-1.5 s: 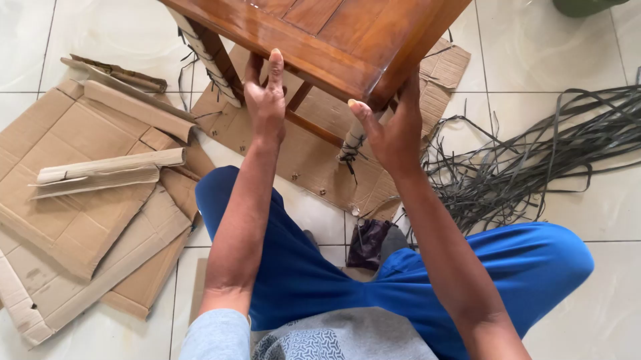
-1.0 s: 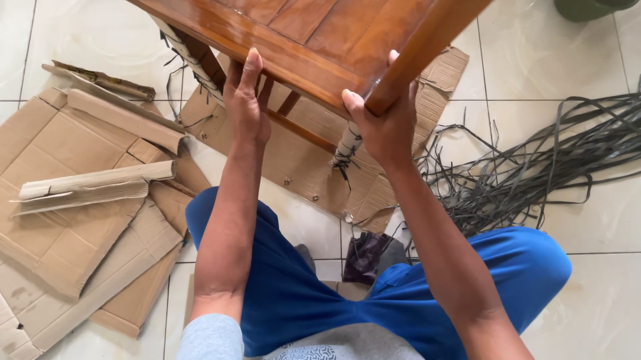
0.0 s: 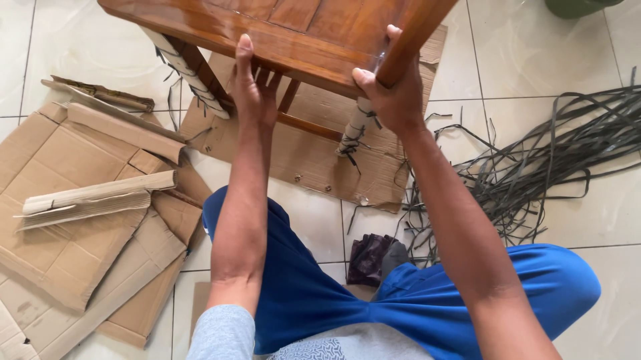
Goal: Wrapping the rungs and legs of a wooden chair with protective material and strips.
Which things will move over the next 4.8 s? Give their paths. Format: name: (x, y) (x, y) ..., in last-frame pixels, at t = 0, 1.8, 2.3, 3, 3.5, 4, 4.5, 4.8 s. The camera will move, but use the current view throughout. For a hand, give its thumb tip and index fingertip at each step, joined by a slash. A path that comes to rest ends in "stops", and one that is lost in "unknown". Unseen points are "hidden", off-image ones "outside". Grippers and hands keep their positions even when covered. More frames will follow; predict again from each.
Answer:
varnished wooden chair: (295, 45) (316, 66) stops
flat cardboard floor mat: (306, 150) (312, 168) stops
folded cardboard strip: (86, 211) (86, 211) (86, 211) (86, 211) (86, 211) (86, 211) (77, 200) (86, 198)
left hand: (246, 45)/(259, 40) outside unknown
right hand: (358, 76)/(388, 30) (346, 233)/(348, 225) (321, 239)/(322, 230) (299, 244)/(302, 236) (297, 238)/(299, 230) (290, 240)/(290, 222) (263, 246)/(275, 219) (261, 246)/(276, 217)

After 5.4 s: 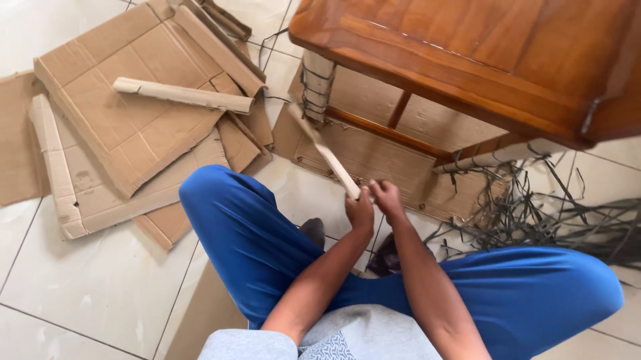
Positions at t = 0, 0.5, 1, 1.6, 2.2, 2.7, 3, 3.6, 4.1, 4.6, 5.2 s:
folded cardboard strip: (327, 155) (419, 226) (382, 165) (369, 195) (368, 172) (386, 139) (394, 130) (395, 130) (398, 128) stops
short black tying strip: hidden hidden hidden hidden hidden hidden hidden hidden hidden (456, 215) (431, 197)
left hand: (369, 188)/(363, 191) (412, 274)/(405, 276) (319, 179)/(322, 162) (307, 194)/(321, 179) (337, 152)/(337, 152) (347, 130)/(350, 123) (357, 124)/(355, 115) (363, 130)/(368, 122) (377, 130)/(386, 111) (425, 178)/(436, 162) (424, 192)/(423, 188)
right hand: (366, 184)/(366, 184) (428, 182)/(427, 187) (443, 185)/(445, 188) (430, 191)/(445, 201) (403, 204)/(406, 199) (425, 167)/(430, 160) (432, 153)/(441, 146) (436, 153)/(434, 138) (434, 169)/(442, 148) (449, 223)/(452, 220) (426, 210)/(428, 203)

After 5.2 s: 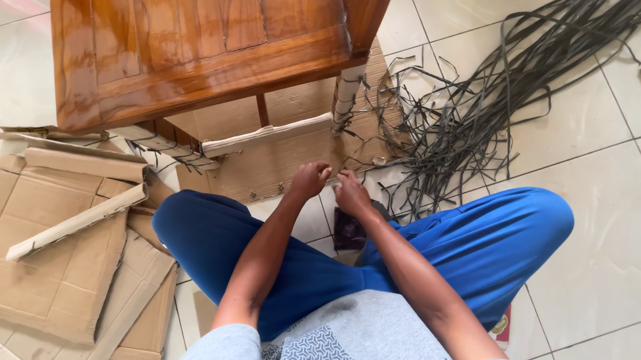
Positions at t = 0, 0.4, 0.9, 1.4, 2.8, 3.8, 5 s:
short black tying strip: (338, 172) (325, 177) (338, 168) (327, 163) (314, 152) (317, 144) (322, 132)
left hand: (329, 172)/(329, 168) (325, 172)/(326, 165) (333, 186)/(333, 186) (326, 162)/(326, 160) (305, 139)/(301, 133) (309, 138)/(308, 127) (319, 119)/(305, 118)
right hand: (337, 187)/(339, 178) (318, 203)/(318, 196) (336, 159)/(335, 158) (326, 167)/(324, 173) (322, 158)/(321, 163) (324, 129)/(323, 130) (323, 119)/(323, 131)

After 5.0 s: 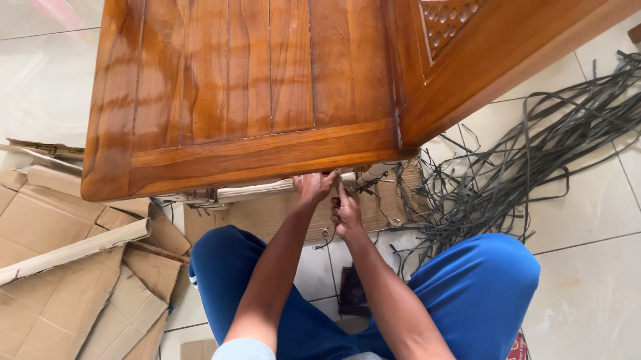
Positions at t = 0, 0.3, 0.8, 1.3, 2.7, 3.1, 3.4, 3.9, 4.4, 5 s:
short black tying strip: (338, 190) (340, 193) (335, 175) (332, 174) (335, 183) (336, 187) stops
left hand: (335, 175)/(320, 171) (335, 172)/(323, 182) (335, 174)/(334, 170) (334, 178)/(334, 172) (331, 172)/(327, 175) (333, 171)/(329, 172) (336, 170)/(332, 167) (337, 175)/(337, 171) (335, 174)/(336, 170) (340, 184)/(340, 180)
right hand: (341, 182)/(340, 192) (344, 194)/(341, 200) (340, 174)/(337, 178) (342, 165)/(335, 166) (329, 190)/(333, 187) (337, 196)/(336, 199) (341, 199)/(338, 202) (342, 197)/(342, 194) (339, 198)/(339, 192) (339, 198)/(337, 197)

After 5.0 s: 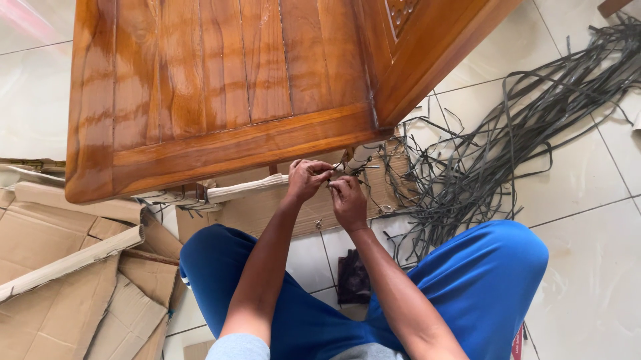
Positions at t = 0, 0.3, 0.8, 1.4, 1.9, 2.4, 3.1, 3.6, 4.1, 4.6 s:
left hand: (332, 173)/(332, 169) (332, 176)/(333, 173) (331, 179)/(332, 174) (327, 177)/(330, 165) (328, 178)/(330, 166) (327, 177)/(331, 165) (329, 179)/(330, 174) (325, 175)/(325, 173) (317, 162)/(319, 163) (318, 161)/(320, 168)

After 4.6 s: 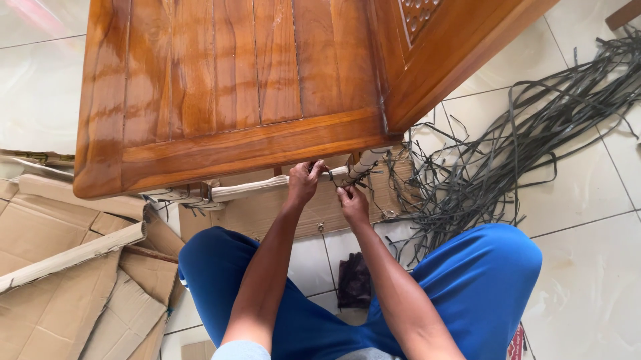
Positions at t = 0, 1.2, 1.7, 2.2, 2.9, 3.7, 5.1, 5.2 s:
left hand: (323, 163)/(325, 170) (332, 170)/(331, 168) (328, 179)/(331, 170) stops
right hand: (337, 189)/(337, 194) (328, 179)/(327, 176) (331, 174)/(331, 175) (333, 173)/(333, 167) (333, 171)/(334, 170) (331, 178)/(330, 172) stops

